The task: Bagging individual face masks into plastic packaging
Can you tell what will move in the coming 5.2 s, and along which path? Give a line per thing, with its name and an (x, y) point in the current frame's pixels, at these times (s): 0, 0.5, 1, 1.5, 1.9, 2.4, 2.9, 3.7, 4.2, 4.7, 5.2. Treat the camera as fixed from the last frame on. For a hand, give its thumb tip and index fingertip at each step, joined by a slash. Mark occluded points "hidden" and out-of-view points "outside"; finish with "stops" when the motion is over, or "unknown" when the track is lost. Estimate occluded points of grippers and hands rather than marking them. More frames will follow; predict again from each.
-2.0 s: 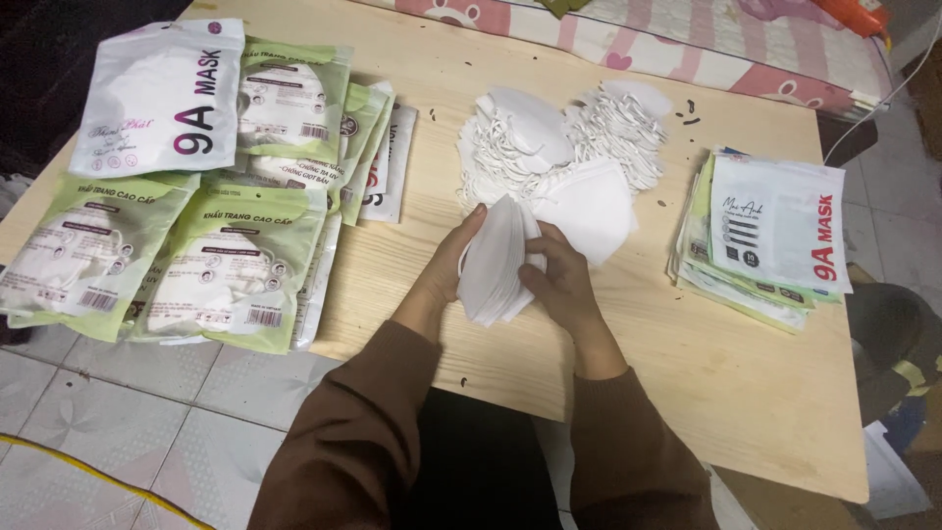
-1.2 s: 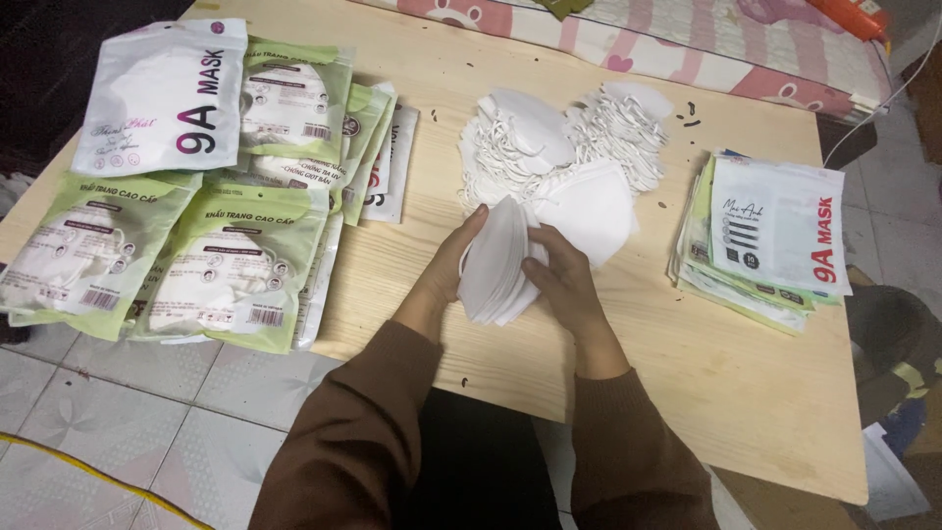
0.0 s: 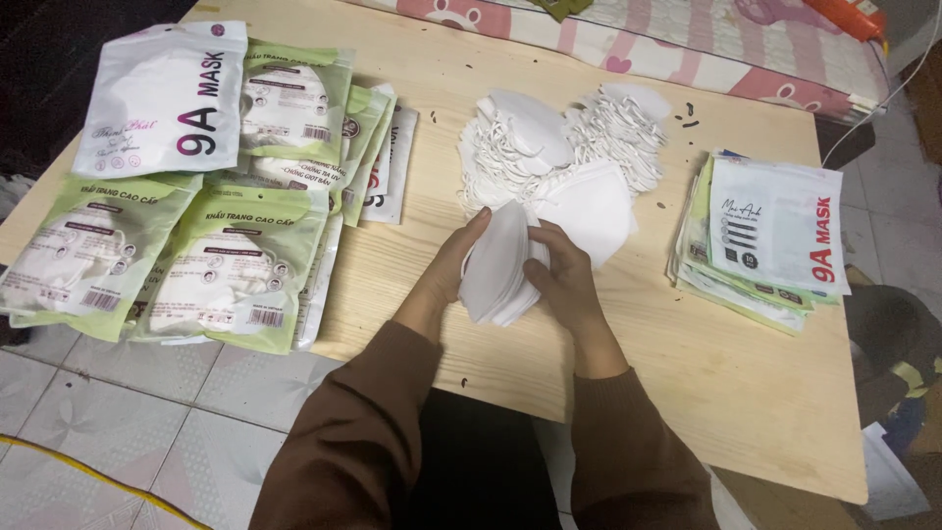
stack of white folded masks: (497, 264) (498, 264) (498, 264) (500, 265) (499, 264) (510, 263) (639, 186) (458, 265) (434, 275) (443, 277) (376, 298)
white pouch with red 9A MASK lettering: (776, 225) (776, 225) (776, 225) (776, 225) (776, 225) (776, 225) (776, 225) (776, 225) (776, 225) (767, 245) (590, 371)
small bunch of white masks: hidden hidden hidden hidden hidden hidden (559, 278) (579, 305) stops
left hand: (491, 208)/(511, 222) (490, 207)/(511, 222) (491, 209)/(511, 225) (494, 209)/(512, 226) (494, 210)/(511, 227) (502, 213)/(505, 239) (489, 214)/(509, 226) (471, 301)/(466, 277) (446, 294)/(436, 275) (465, 298)/(459, 272) (397, 311)/(383, 301)
right hand: (523, 260)/(521, 229) (537, 248)/(525, 225) (534, 249)/(525, 226) (530, 249)/(529, 214) (528, 253)/(527, 223) (508, 255)/(527, 216) (667, 204)/(701, 193) (529, 263)/(537, 235) (705, 264)/(716, 242) (732, 279)/(727, 277) (548, 315)/(555, 269)

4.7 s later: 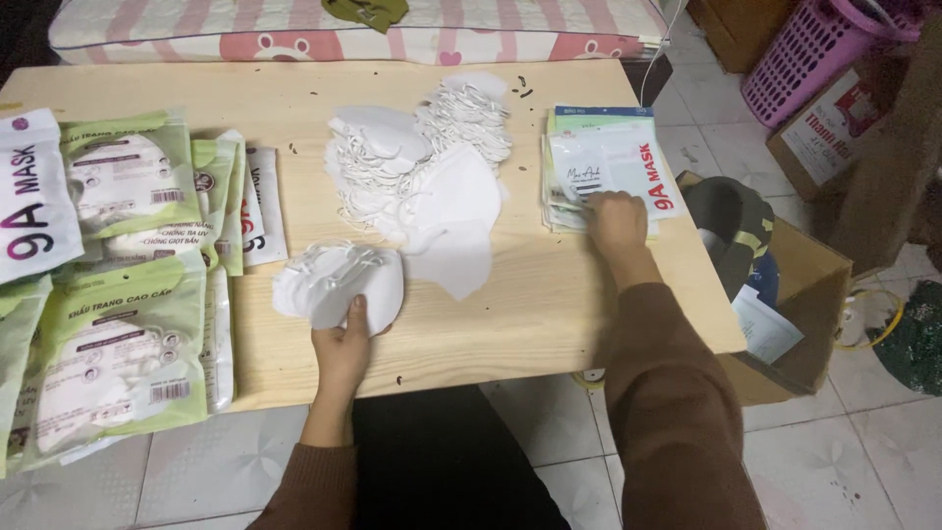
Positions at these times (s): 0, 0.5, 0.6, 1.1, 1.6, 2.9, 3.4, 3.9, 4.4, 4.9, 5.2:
stack of white folded masks: (341, 287) (283, 330) (239, 357) (386, 366) (550, 331) (490, 331) (477, 344) (471, 362) (431, 338) hidden hidden
white pouch with red 9A MASK lettering: (611, 172) (501, 322) (439, 322) (386, 301) (390, 318) (377, 334) (372, 329) (387, 319) (417, 330) (439, 362) (454, 392)
left hand: (368, 299)/(356, 278) (308, 334)/(293, 332) (274, 348)/(277, 355) (406, 383)/(390, 356) (424, 358)/(418, 333) (437, 347)/(426, 325) (425, 329)/(418, 310) (434, 342)/(425, 304) (471, 365)/(474, 328) (483, 389)/(486, 375) (427, 394)/(419, 375)
right hand: (596, 208)/(592, 209) (449, 288)/(442, 246) (401, 282)/(398, 243) (435, 381)/(420, 354) (576, 348)/(576, 326) (522, 355)/(523, 330) (516, 368)/(505, 330) (496, 374)/(489, 348) (470, 365)/(463, 334) (484, 357)/(493, 331) (485, 354)/(488, 331)

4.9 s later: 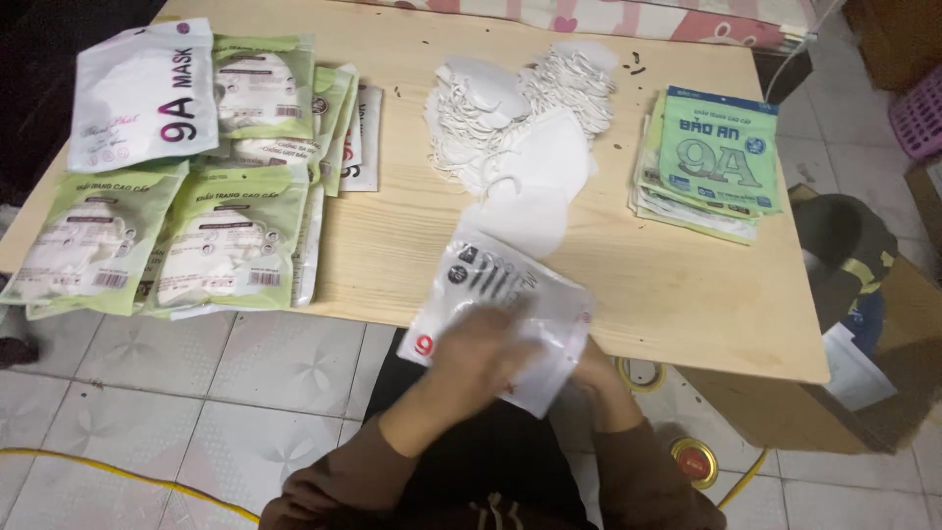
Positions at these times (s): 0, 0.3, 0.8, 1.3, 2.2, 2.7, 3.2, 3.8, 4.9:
white pouch with red 9A MASK lettering: (497, 319) (509, 349) (482, 309) (471, 289) (91, 268) (112, 229) (119, 234) stops
small bunch of white masks: (523, 221) (523, 221) (523, 221) (523, 221) (523, 221) (523, 221) (523, 221) (508, 224) (497, 230)
left hand: (539, 350)/(544, 338) (482, 344)/(476, 326) (449, 315)/(446, 299) (402, 343)/(296, 285) (64, 305)/(88, 263) (151, 282)/(101, 218) (257, 284)/(232, 217) (484, 175)/(484, 153) (483, 188)/(494, 180)
right hand: (538, 329)/(552, 307) (542, 323)/(550, 303) (567, 304)/(568, 297) (486, 316)/(493, 279) (436, 304)/(418, 288) (442, 310)/(427, 295) (531, 221)/(536, 202) (534, 213)/(547, 182) (559, 180)/(582, 152)

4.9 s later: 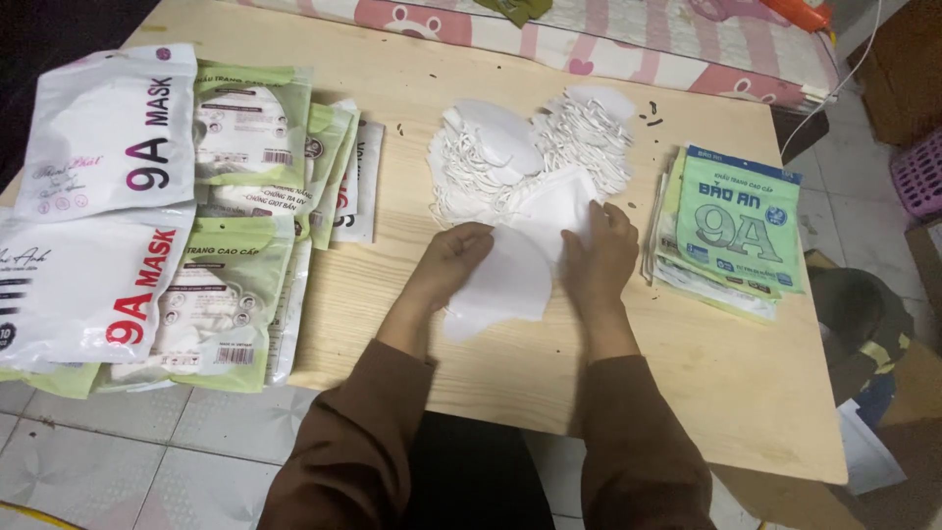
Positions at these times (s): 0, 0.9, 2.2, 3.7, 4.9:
left hand: (487, 243)/(499, 234) (489, 231)/(505, 227) (472, 228)/(483, 226) (485, 231)/(492, 222) (484, 238)/(492, 231)
right hand: (567, 235)/(594, 207) (524, 249)/(526, 248) (648, 213)/(654, 214) (569, 231)/(602, 206) (595, 224)/(605, 222)

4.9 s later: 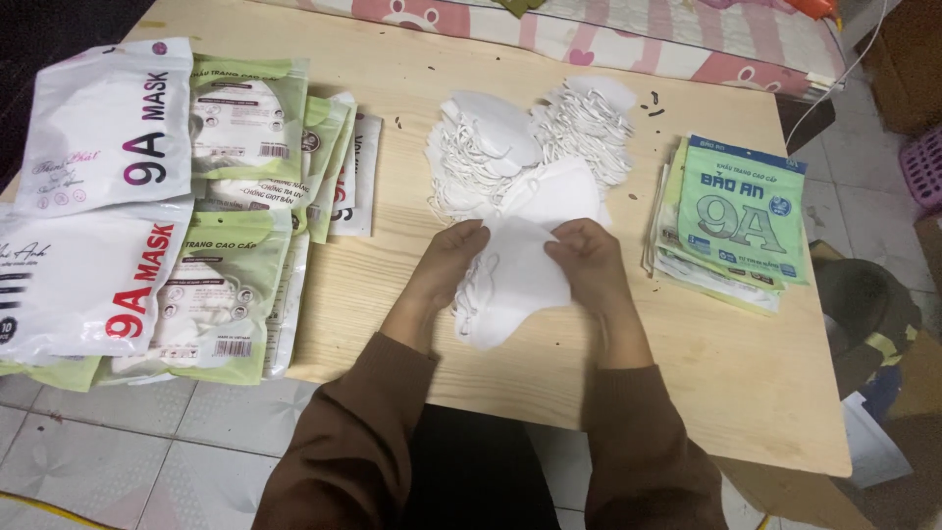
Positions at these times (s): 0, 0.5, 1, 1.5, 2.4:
single white folded mask: (523, 272) (520, 281) (549, 279) (516, 284) (596, 194)
left hand: (484, 237)/(493, 229) (495, 238)/(504, 233) (479, 229)/(487, 225) (510, 241)/(513, 232) (487, 230)/(490, 215)
right hand: (597, 222)/(608, 220) (551, 237)/(557, 233) (583, 224)/(586, 224) (533, 243)/(538, 237) (645, 207)/(654, 207)

